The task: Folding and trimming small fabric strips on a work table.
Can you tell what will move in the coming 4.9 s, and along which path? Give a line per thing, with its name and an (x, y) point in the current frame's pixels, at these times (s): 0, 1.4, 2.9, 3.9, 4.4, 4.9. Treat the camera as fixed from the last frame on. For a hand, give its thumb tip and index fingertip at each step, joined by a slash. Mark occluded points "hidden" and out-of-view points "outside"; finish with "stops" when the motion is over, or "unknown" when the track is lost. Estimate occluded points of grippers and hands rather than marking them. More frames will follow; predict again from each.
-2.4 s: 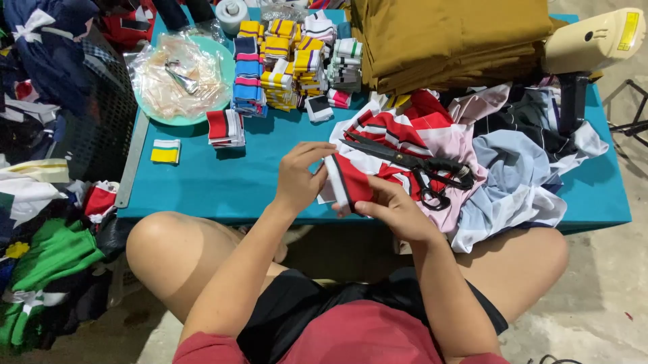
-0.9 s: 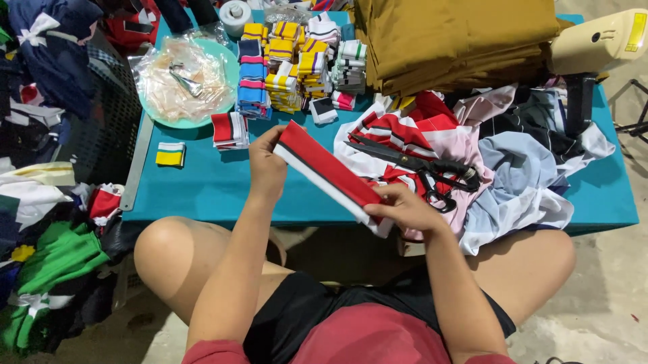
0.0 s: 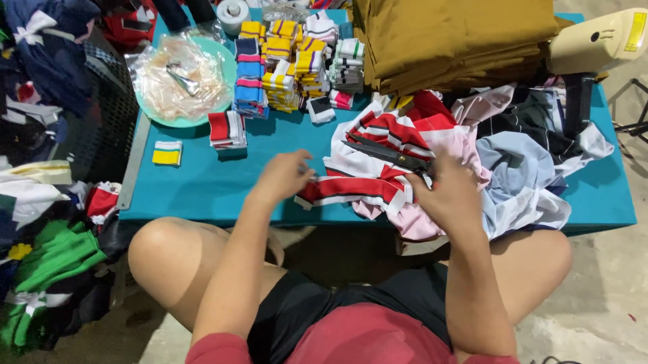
red and white fabric strip with a black stripe: (350, 190) (363, 186) (371, 194) stops
left hand: (309, 173)/(310, 160) (350, 170)/(357, 161) (377, 182)/(377, 180) (360, 175)/(362, 183) (361, 175)/(364, 184) (368, 185)/(369, 188)
right hand: (404, 177)/(428, 172) (414, 187)/(406, 178) (383, 193)/(376, 181) (404, 190)/(402, 165) (383, 195)/(382, 178) (369, 197)/(371, 185)

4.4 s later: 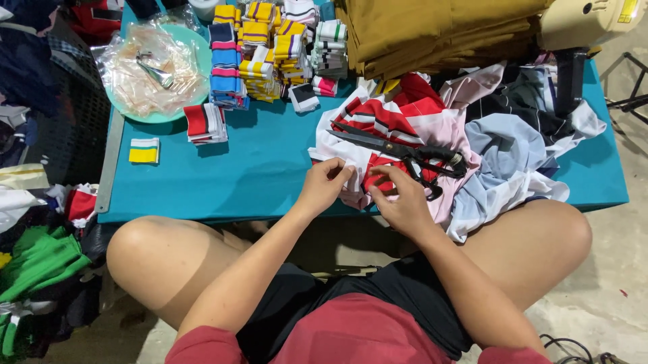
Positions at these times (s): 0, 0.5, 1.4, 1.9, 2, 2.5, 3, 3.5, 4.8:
left hand: (348, 168)/(352, 176) (356, 177)/(358, 180) (361, 174)/(359, 167) (359, 175)/(361, 168) (359, 175)/(362, 167) (360, 176)/(363, 164) (360, 174)/(360, 171) (364, 177)/(369, 166) (359, 166)/(365, 165)
right hand: (372, 187)/(370, 170) (357, 190)/(359, 178) (371, 173)/(372, 169) (370, 174)/(367, 174) (369, 174)/(364, 174) (369, 175)/(363, 175) (367, 175)/(363, 177) (370, 179)/(366, 179) (370, 179)/(366, 177)

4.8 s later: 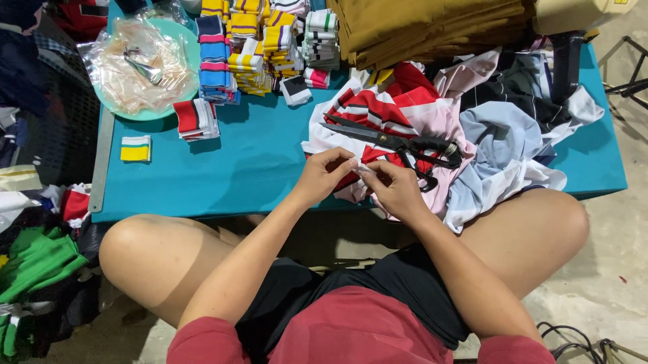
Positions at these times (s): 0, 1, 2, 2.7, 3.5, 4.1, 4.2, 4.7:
red and white fabric strip with a black stripe: (353, 178) (351, 179) (353, 183) (362, 178) (378, 185) (381, 144) (380, 140) (351, 135)
left hand: (353, 161)/(359, 160) (351, 162)/(356, 157) (356, 169)/(361, 167) (358, 177)/(358, 171) (360, 187)/(362, 187) (316, 168)/(313, 172) (308, 154)/(305, 162) (298, 134)/(286, 108)
right hand: (364, 175)/(361, 172) (366, 169)/(362, 166) (362, 173)/(360, 164) (382, 166)/(381, 162) (423, 161)/(413, 156) (452, 115)/(450, 119) (457, 116)/(452, 118) (424, 132)/(421, 131)

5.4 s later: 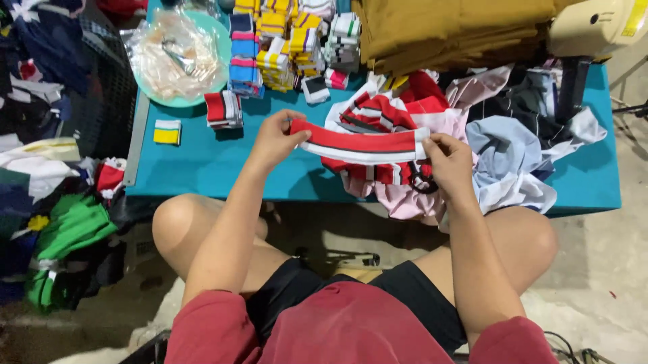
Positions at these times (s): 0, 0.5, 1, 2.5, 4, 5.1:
red and white fabric strip with a black stripe: (359, 145) (358, 149) (358, 143) (363, 166) (362, 169) (355, 169)
left hand: (306, 135)/(306, 120) (302, 148)/(303, 145) (305, 134)/(304, 131) (360, 164)/(358, 160) (359, 169)/(358, 164) (353, 182)/(355, 181)
right hand: (427, 142)/(424, 141) (426, 147)/(427, 144) (433, 148)/(434, 145) (372, 165)/(373, 162) (369, 167)/(373, 165) (393, 195)/(381, 156)

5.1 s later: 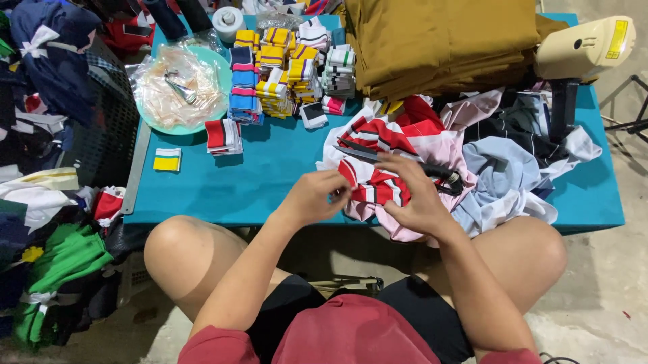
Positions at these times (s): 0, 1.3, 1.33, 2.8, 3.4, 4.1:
left hand: (346, 190)/(348, 190) (313, 157)/(317, 160) (313, 158)/(317, 160) (344, 181)/(352, 178) (353, 183)/(356, 180) (348, 185)/(349, 180)
right hand: (387, 202)/(373, 164) (373, 174)/(372, 173) (373, 172)/(373, 172) (356, 181)/(358, 180) (363, 179)/(363, 173) (371, 179)/(368, 175)

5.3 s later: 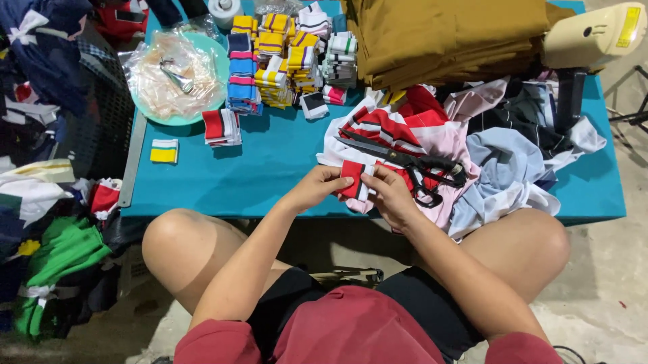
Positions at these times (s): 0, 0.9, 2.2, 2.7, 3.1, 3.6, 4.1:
red and white fabric strip with a black stripe: (356, 181) (253, 132) (226, 125) (221, 122) stops
left hand: (350, 179)/(354, 186) (205, 126)/(208, 125) (221, 134)/(217, 136) (228, 137)/(222, 132) (224, 135)/(220, 137) (224, 130)/(222, 131) (295, 153)/(296, 149)
right hand: (363, 174)/(360, 173) (258, 127)/(257, 124) (240, 125)/(245, 111) (232, 156)/(216, 121) (238, 157)/(220, 119) (382, 230)/(372, 202) (442, 190)/(447, 168)

